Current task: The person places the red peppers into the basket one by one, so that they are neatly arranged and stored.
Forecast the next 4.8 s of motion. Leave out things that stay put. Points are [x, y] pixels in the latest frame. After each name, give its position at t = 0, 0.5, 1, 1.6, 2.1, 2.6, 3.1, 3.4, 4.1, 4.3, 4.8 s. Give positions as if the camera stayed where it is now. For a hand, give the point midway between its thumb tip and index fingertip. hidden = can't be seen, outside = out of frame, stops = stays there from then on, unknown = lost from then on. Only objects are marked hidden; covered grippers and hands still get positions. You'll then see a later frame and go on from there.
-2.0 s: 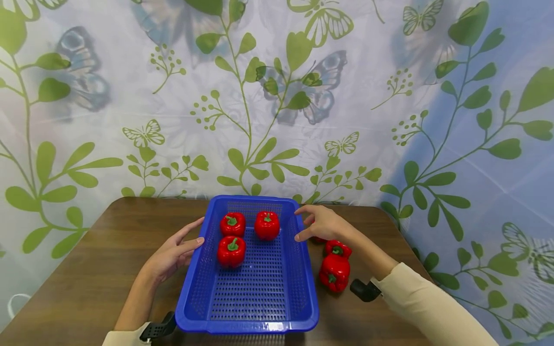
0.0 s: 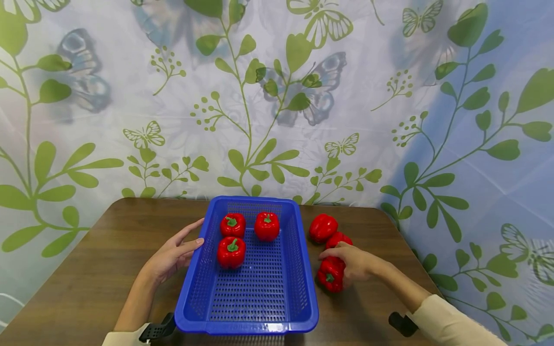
red bell pepper: [332, 274] [328, 272] [327, 259] [326, 243] [323, 231] [307, 218] [288, 220] [280, 228] [274, 242] [273, 245] [269, 247]
right hand: [338, 276] [335, 275] [333, 261] [333, 243] [328, 230] [314, 218] [294, 220] [285, 228] [280, 240] [279, 243] [275, 246]

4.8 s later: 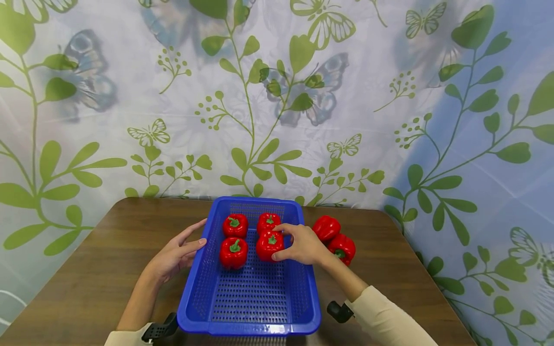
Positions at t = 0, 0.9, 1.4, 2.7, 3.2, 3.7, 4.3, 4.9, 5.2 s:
right hand: [276, 245] [276, 251] [277, 249] [297, 234] [319, 233] [337, 242] [341, 253] stops

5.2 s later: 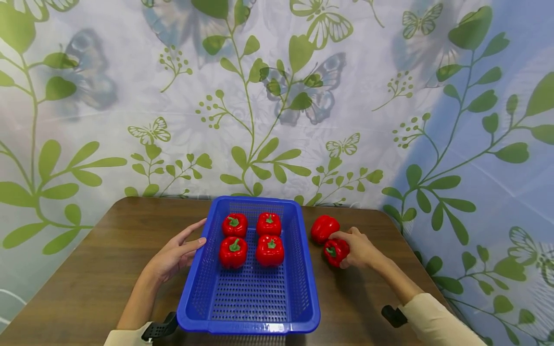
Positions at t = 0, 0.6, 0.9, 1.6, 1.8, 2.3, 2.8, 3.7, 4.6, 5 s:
red bell pepper: [337, 252] [334, 248] [334, 249] [334, 244] [334, 239] [329, 228] [323, 216] [294, 208] [257, 225] [241, 236]
right hand: [340, 254] [336, 251] [336, 251] [337, 248] [336, 241] [334, 228] [326, 214] [296, 207] [257, 226] [241, 237]

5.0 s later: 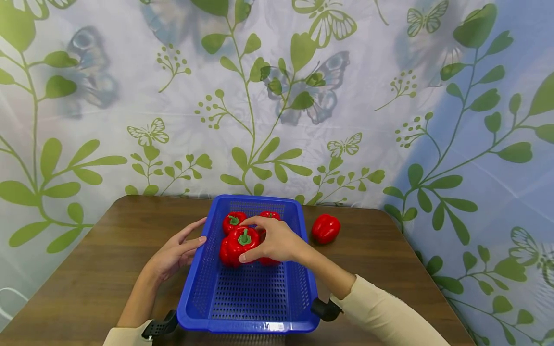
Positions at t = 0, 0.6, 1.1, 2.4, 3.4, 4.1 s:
red bell pepper: [243, 244] [230, 259] [229, 267] [229, 277] [229, 281] [226, 280]
right hand: [243, 243] [229, 258] [228, 266] [231, 276] stops

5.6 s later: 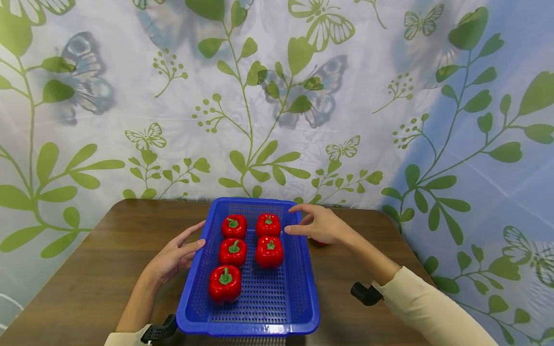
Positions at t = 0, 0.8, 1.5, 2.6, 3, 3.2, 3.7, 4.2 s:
red bell pepper: [321, 239] [321, 239] [326, 234] [325, 235] [326, 234] [327, 233] [331, 231] [334, 228]
right hand: [291, 223] [332, 211] [337, 216] stops

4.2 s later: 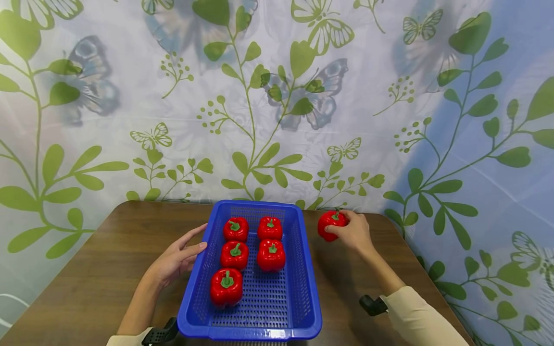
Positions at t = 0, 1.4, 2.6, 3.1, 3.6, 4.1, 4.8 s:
red bell pepper: [332, 226] [297, 225] [272, 270] [271, 277] [269, 280] stops
right hand: [339, 219] [300, 219] [274, 266] [274, 274] [271, 280] stops

